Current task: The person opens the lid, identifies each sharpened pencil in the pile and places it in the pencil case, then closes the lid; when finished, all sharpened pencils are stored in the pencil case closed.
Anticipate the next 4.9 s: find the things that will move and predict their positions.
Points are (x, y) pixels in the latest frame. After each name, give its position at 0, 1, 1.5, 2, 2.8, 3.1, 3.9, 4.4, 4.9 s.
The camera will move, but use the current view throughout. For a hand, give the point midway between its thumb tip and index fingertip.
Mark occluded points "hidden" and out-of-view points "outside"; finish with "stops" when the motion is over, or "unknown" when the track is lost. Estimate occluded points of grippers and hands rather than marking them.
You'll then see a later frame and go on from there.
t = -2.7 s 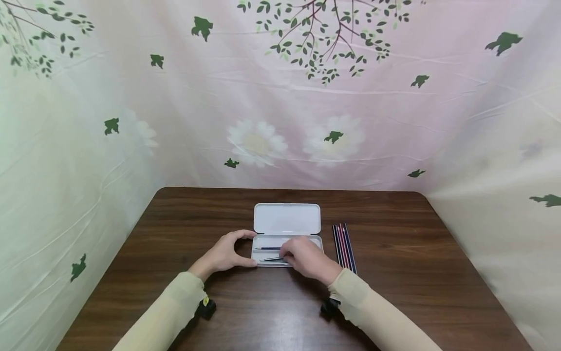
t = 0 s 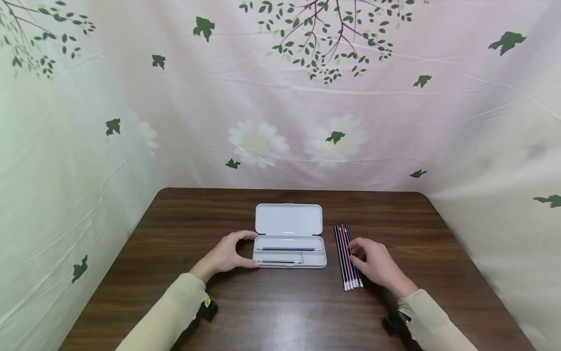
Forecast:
long dark blue pencil: (352, 256) (354, 256) (357, 257) (357, 248) (335, 243) (322, 240) (293, 242) (287, 247) (288, 246)
right hand: (355, 255) (359, 259) (364, 263) (364, 250) (340, 245) (328, 245) (301, 244) (298, 246) (320, 243)

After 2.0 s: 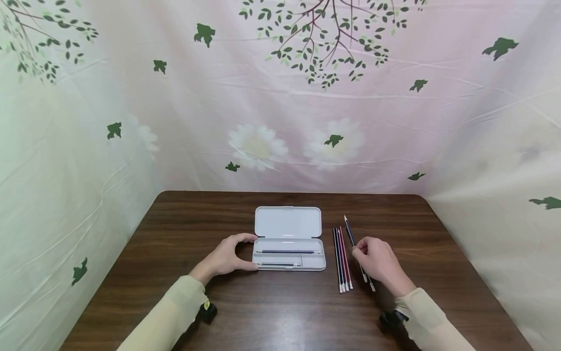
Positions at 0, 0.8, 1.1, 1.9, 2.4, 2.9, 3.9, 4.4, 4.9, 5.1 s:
long dark blue pencil: (356, 250) (333, 245) (321, 242) (292, 244) (286, 249) stops
right hand: (363, 252) (339, 248) (327, 247) (301, 246) (297, 249) (318, 245) (346, 256) (349, 256) stops

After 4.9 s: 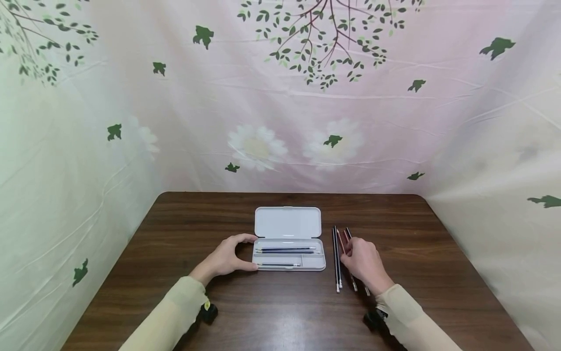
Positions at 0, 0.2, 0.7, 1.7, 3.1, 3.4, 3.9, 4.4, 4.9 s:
pink striped pencil: (346, 258) (346, 256) (349, 251) (333, 244) (287, 246) stops
right hand: (352, 256) (352, 257) (354, 254) (334, 246) (292, 246) (293, 246) (326, 222) stops

